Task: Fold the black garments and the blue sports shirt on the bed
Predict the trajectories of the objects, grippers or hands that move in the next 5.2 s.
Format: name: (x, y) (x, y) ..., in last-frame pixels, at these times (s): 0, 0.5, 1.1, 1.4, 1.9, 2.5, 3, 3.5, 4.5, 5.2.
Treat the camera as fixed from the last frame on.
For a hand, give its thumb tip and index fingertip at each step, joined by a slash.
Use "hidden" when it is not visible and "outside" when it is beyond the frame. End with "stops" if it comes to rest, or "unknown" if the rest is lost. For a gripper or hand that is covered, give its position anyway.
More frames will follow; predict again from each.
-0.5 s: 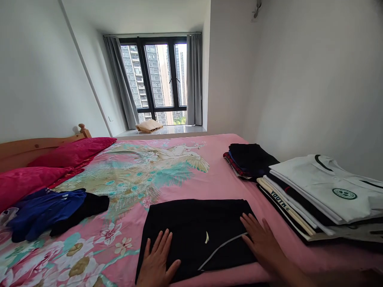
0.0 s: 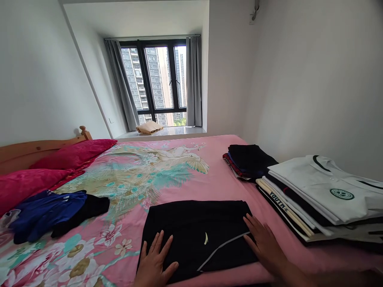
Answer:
left hand: (174, 262)/(172, 237) (195, 231)/(197, 217) (169, 231)/(164, 216) (179, 215)/(176, 207) (177, 213)/(172, 202) (182, 208)/(179, 197) (165, 215)/(160, 204) (164, 217)/(165, 207) (165, 217)/(165, 206) (219, 215)/(218, 202)
right hand: (246, 236)/(244, 219) (204, 229)/(199, 214) (231, 221)/(229, 208) (228, 211)/(227, 199) (228, 215)/(229, 202) (227, 216)/(228, 203) unknown

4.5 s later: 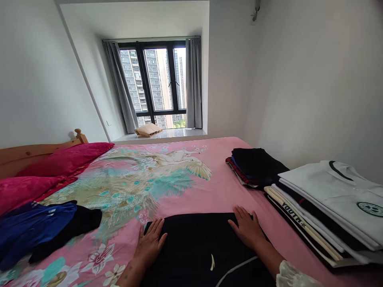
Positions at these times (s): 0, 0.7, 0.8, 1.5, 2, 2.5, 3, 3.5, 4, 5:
left hand: (165, 234)/(164, 220) (227, 233)/(225, 217) (212, 230)/(210, 214) (168, 225)/(164, 212) (218, 240)/(216, 221) (159, 232)/(154, 220) (159, 255)/(157, 238) (155, 257)/(154, 239) (155, 258)/(154, 239) (202, 245)/(202, 230)
right hand: (229, 221)/(233, 209) (231, 218)/(234, 208) (231, 218)/(234, 208) (231, 219)/(234, 208) (231, 219)/(234, 208) (231, 220)/(234, 208) (230, 220)/(234, 209) (224, 215)/(225, 206) (195, 254)/(194, 232) (245, 233)/(244, 217)

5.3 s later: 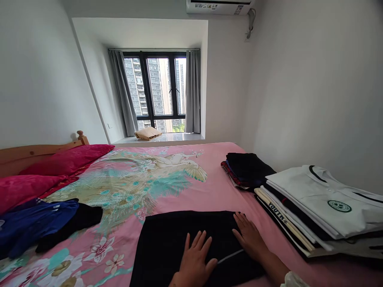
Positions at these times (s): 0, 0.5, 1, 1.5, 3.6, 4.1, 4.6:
left hand: (218, 260)/(214, 238) (158, 268)/(154, 246) (157, 271)/(154, 247) (157, 271)/(153, 248) unknown

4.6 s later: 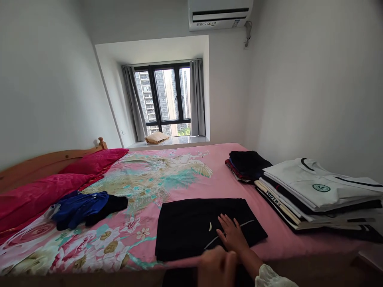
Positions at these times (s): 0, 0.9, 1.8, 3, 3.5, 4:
right hand: (218, 229)/(219, 218) (217, 229)/(217, 217) (193, 239)/(192, 225) (248, 216)/(255, 215) (254, 220)/(259, 218) (216, 221)/(211, 216)

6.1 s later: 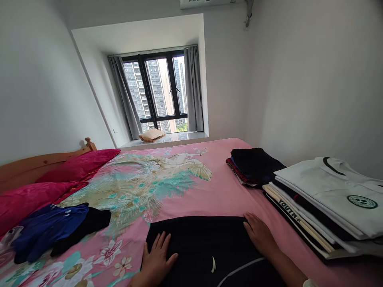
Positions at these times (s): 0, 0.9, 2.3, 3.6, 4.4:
left hand: (176, 252)/(170, 234) (157, 230)/(154, 219) (157, 231)/(154, 220) (160, 261)/(157, 242) (160, 261)/(157, 241)
right hand: (245, 222)/(244, 214) (244, 223)/(244, 214) (244, 223)/(243, 214) (179, 253)/(178, 235) (235, 238)/(235, 222)

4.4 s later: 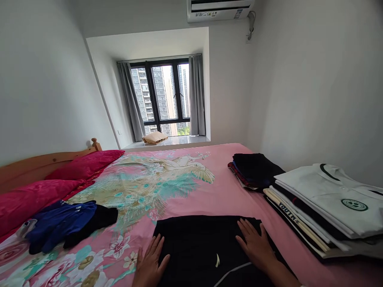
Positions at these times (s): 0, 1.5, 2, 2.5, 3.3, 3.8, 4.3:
black shorts with gray stripe and logo: (212, 251) (212, 251) (212, 251) (214, 257) (224, 264) (216, 261) (218, 257)
right hand: (238, 236)/(238, 222) outside/(283, 267) (295, 285)/(280, 262) outside/(282, 267) (309, 235)/(307, 226) (261, 213)/(259, 210) (235, 238)/(231, 223)

